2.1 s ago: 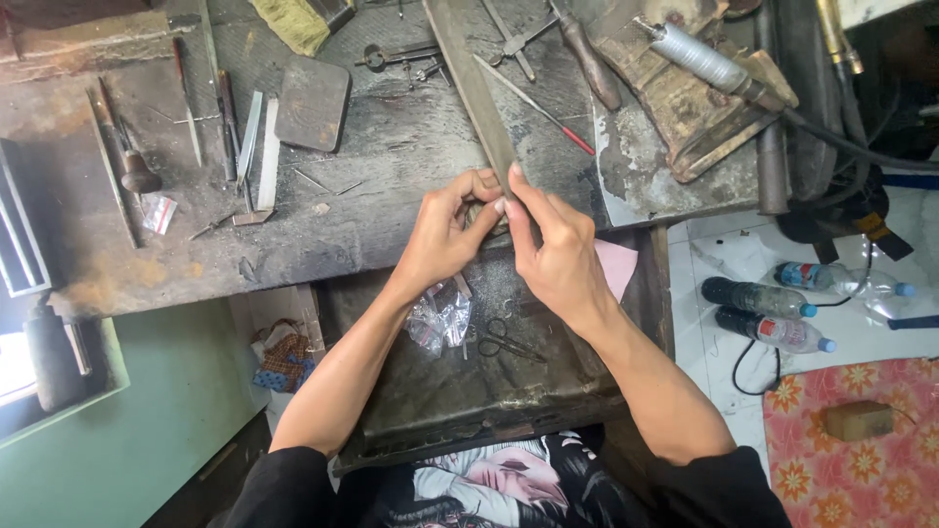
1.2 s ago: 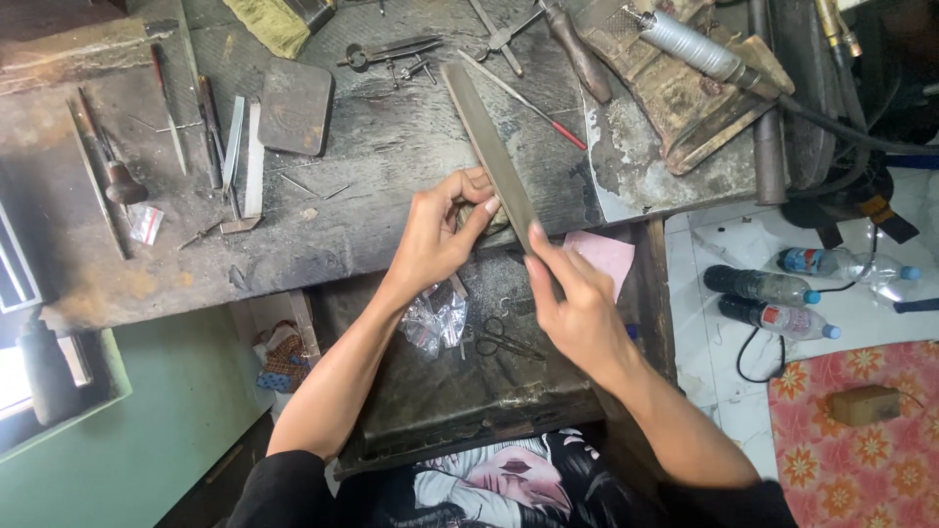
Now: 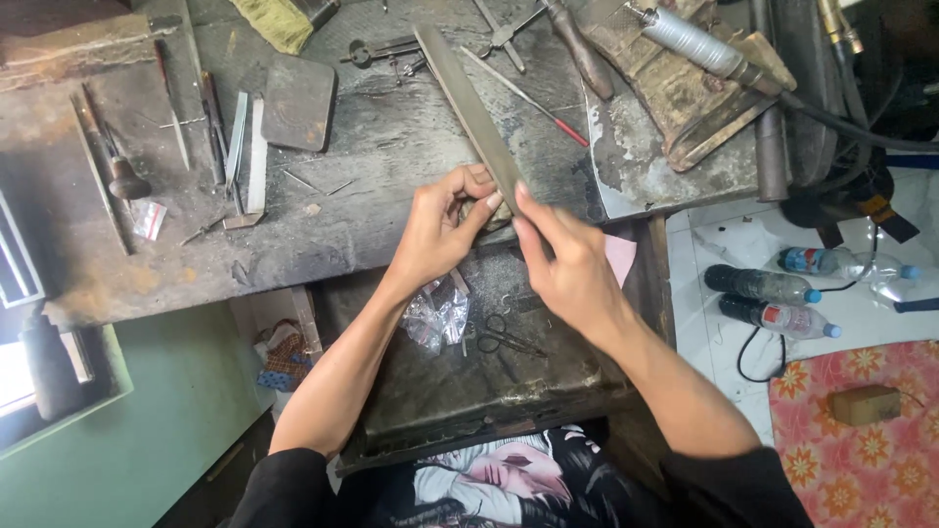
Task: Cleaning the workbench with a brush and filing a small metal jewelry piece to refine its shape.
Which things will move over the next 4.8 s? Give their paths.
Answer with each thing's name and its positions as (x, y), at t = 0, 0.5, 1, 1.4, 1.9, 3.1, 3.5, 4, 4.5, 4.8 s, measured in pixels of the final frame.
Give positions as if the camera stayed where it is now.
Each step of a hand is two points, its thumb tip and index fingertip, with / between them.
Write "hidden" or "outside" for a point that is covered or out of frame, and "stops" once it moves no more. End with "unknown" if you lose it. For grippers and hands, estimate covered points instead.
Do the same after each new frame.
large flat metal file: (474, 117) (546, 225) (498, 164) (491, 107) (545, 259) (508, 177) (488, 105) (541, 251) (487, 107) (552, 264)
right hand: (518, 225)/(510, 200) (572, 321)/(568, 298) (534, 267)/(528, 239) (524, 222)/(519, 196) (569, 344)/(576, 307) (540, 274)/(535, 249) (524, 219)/(518, 188) (564, 335)/(559, 312) (520, 217)/(515, 189) (577, 350)/(572, 325)

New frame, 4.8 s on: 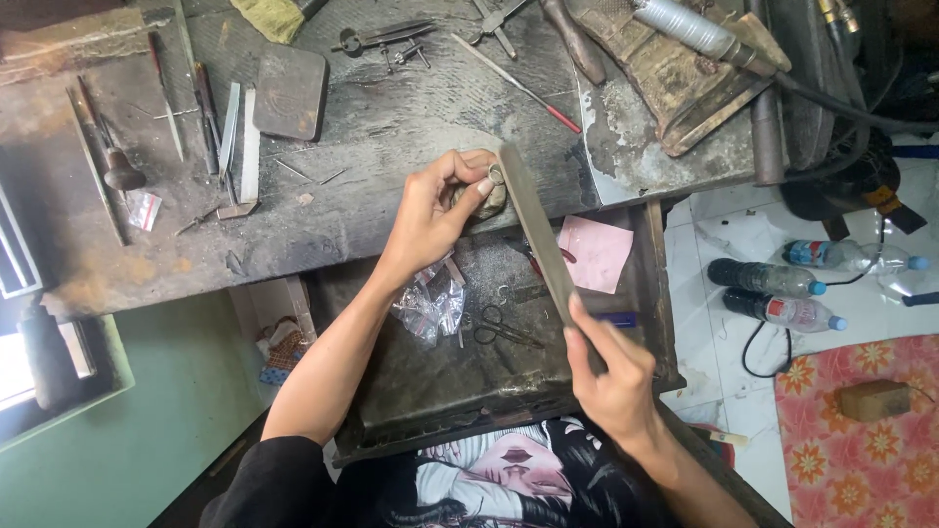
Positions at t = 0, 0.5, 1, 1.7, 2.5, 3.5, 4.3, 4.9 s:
large flat metal file: (543, 246) (464, 84) (544, 244) (467, 85) (465, 93) (461, 84) (515, 197) (549, 220)
right hand: (569, 332)/(563, 307) (499, 185)/(491, 161) (570, 335)/(565, 311) (504, 190)/(496, 165) (509, 207)/(502, 184) (500, 190)/(497, 166) (540, 283)/(539, 259) (574, 315)/(571, 297)

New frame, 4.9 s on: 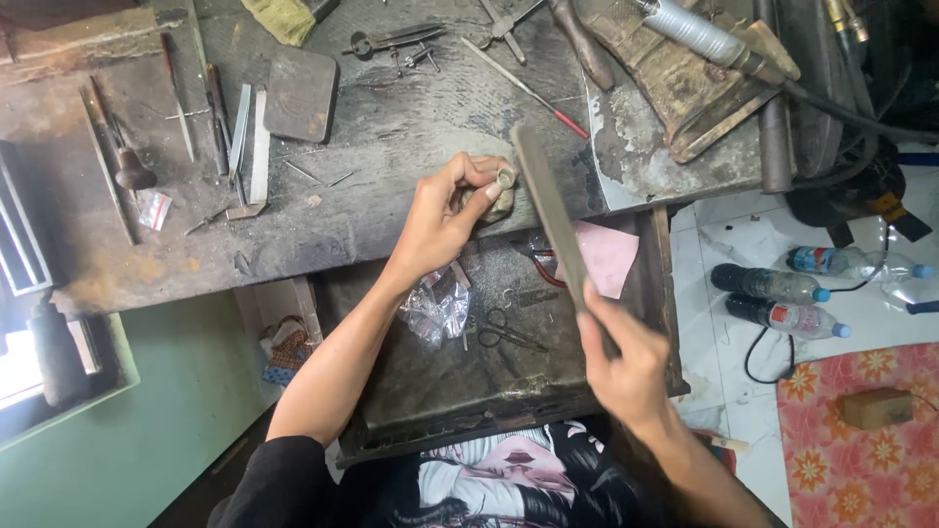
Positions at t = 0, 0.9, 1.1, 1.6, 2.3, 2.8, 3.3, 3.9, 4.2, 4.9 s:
large flat metal file: (556, 224) (487, 120) (467, 81) (547, 268) (528, 146) (512, 176) (530, 157) (474, 108) (506, 129) (474, 86)
right hand: (581, 320)/(578, 301) (522, 228)/(516, 203) (504, 191)/(502, 165) (573, 350)/(568, 324) (553, 260)/(550, 231) (537, 267)/(530, 242) (554, 263)/(551, 237) (510, 218)/(503, 191) (531, 237)/(530, 205) (509, 195)/(503, 163)

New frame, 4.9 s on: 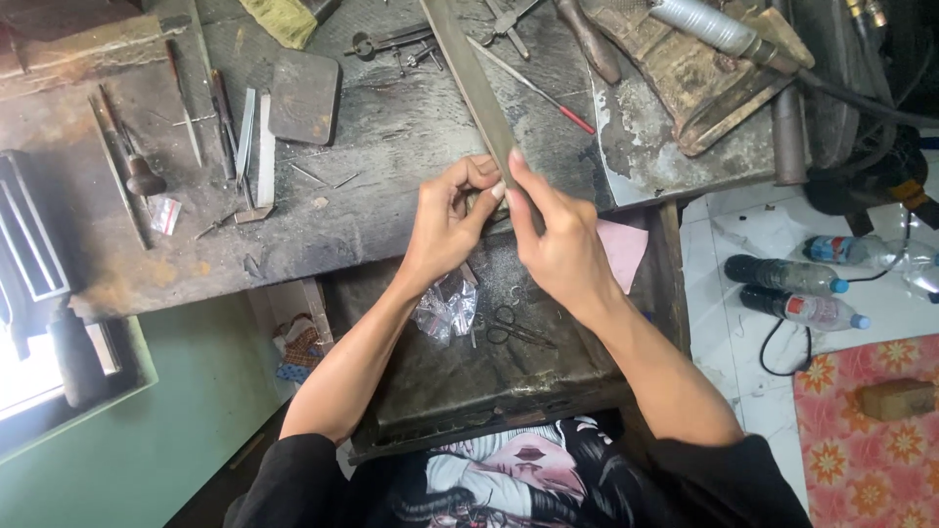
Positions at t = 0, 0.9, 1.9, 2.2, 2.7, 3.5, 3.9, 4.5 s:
large flat metal file: (474, 84) (480, 98) (475, 82) (522, 123) (530, 203) (554, 257) (471, 76) (551, 260)
right hand: (513, 193)/(505, 161) (517, 210)/(512, 180) (511, 192)/(508, 162) (551, 234)/(546, 204) (554, 288)/(552, 264) (574, 336)/(572, 311) (506, 182)/(501, 155) (572, 334)/(571, 310)

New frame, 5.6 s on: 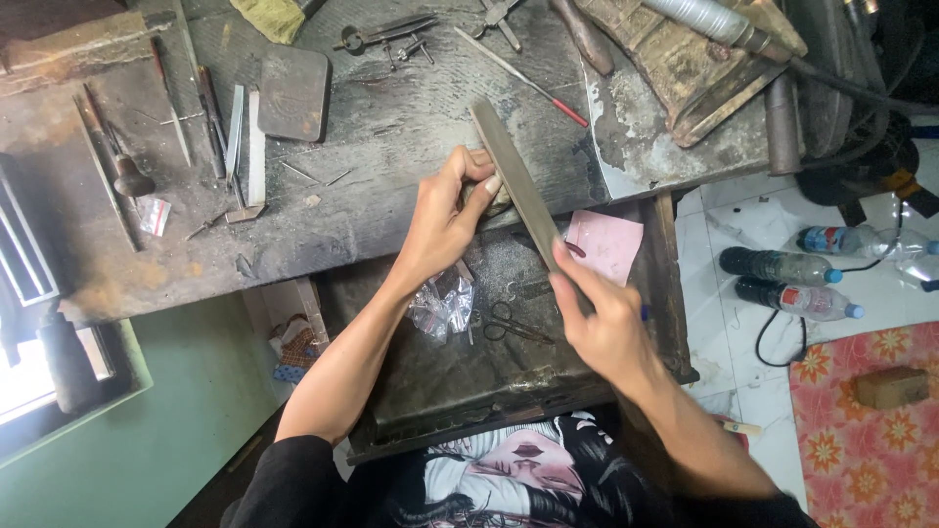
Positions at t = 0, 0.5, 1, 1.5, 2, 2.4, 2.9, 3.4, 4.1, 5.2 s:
large flat metal file: (522, 194) (532, 153) (495, 150) (538, 206) (469, 95) (536, 175) (488, 127) (545, 215) (496, 115) (533, 179)
right hand: (554, 280)/(547, 253) (562, 255)/(556, 228) (529, 243)/(523, 216) (567, 295)/(560, 274) (510, 203)/(502, 176) (575, 280)/(566, 249) (530, 224)/(520, 193) (575, 306)/(571, 277) (536, 216)/(529, 187) (564, 282)/(561, 255)

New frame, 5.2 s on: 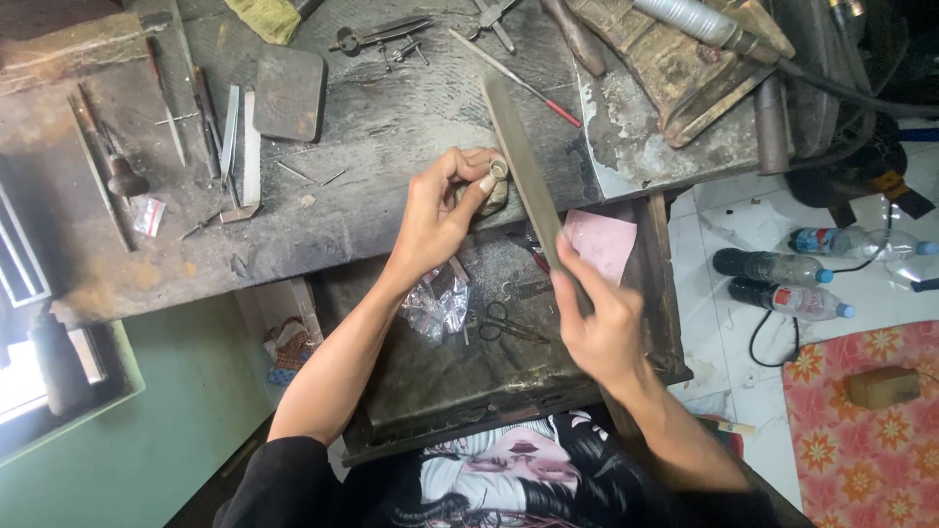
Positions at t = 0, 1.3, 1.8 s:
large flat metal file: (527, 175) (516, 197) (524, 158)

